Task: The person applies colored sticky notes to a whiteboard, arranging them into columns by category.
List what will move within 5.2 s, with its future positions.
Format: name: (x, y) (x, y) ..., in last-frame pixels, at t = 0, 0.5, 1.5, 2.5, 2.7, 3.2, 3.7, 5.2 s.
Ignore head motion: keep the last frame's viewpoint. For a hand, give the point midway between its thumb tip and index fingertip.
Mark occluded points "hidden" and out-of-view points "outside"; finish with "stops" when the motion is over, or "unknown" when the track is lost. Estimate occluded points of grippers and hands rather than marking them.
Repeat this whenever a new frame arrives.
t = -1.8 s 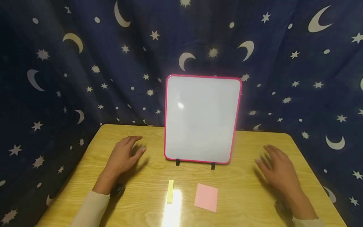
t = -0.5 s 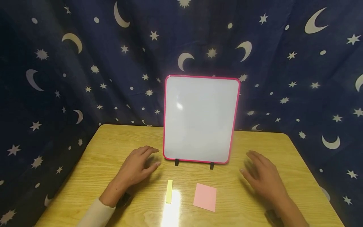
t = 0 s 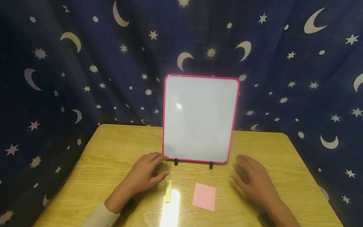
left hand: (169, 167) (179, 177) (192, 192) (197, 201) (197, 202) (197, 202) stops
right hand: (236, 168) (230, 173) (218, 185) (208, 201) (208, 202) (209, 203) (208, 205) (208, 206)

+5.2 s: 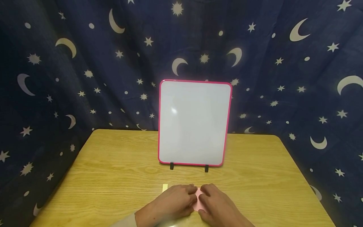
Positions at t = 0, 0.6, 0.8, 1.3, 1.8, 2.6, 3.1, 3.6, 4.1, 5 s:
pink square sticky note: (199, 201) (199, 201) (198, 201) (199, 199) (198, 197) (200, 195) stops
left hand: (193, 207) (195, 210) (196, 208) (195, 203) (195, 202) (197, 202) (200, 214) (201, 224) (200, 221) (199, 221)
right hand: (204, 209) (203, 210) (202, 210) (202, 209) (202, 206) (202, 199) (201, 197) (203, 196) (201, 197) (204, 197)

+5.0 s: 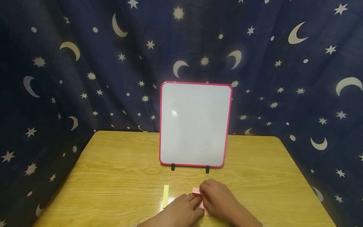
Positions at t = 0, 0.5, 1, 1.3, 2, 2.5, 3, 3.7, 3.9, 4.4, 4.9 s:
pink square sticky note: (201, 194) (202, 192) (202, 191) (202, 190) (203, 188) (203, 187) (203, 185) (204, 172) (203, 169) (206, 164) (207, 158)
left hand: (200, 221) (201, 223) (200, 224) (200, 225) (198, 224) (199, 224) (200, 222) (200, 224) (200, 222) (187, 180) (162, 148)
right hand: (205, 197) (203, 194) (204, 194) (205, 192) (207, 189) (207, 187) (208, 184) (209, 174) (210, 172) (213, 166) (215, 161)

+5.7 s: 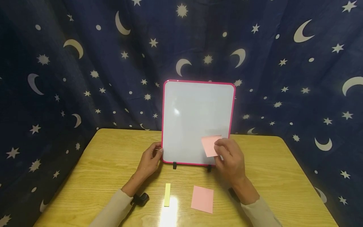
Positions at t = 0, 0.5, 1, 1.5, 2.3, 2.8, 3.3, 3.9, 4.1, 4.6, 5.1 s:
pink square sticky note: (213, 146) (214, 140) (214, 134) (214, 125) (214, 119) stops
right hand: (219, 150) (220, 144) (220, 137) (220, 128) (219, 122) (218, 121) (216, 121) (216, 121) (216, 121) (215, 122) (213, 124)

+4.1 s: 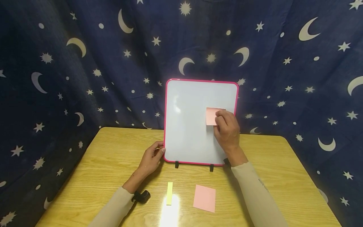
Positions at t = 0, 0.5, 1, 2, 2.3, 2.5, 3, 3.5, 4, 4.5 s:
left hand: (166, 148) (166, 148) (166, 144) (190, 132) (199, 127) (203, 124) (207, 121) (207, 120) (215, 121) (225, 122)
right hand: (218, 120) (218, 121) (216, 124) (216, 128) stops

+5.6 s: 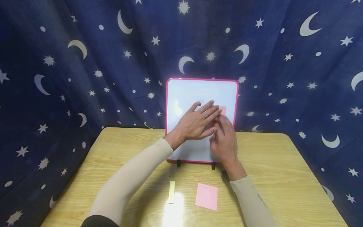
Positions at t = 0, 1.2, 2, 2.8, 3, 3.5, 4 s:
left hand: (220, 120) (209, 122) (204, 129) (200, 144) (200, 149) (200, 160) (202, 169)
right hand: (216, 127) (216, 127) (219, 130) (219, 143) (219, 147) (218, 155) (217, 162)

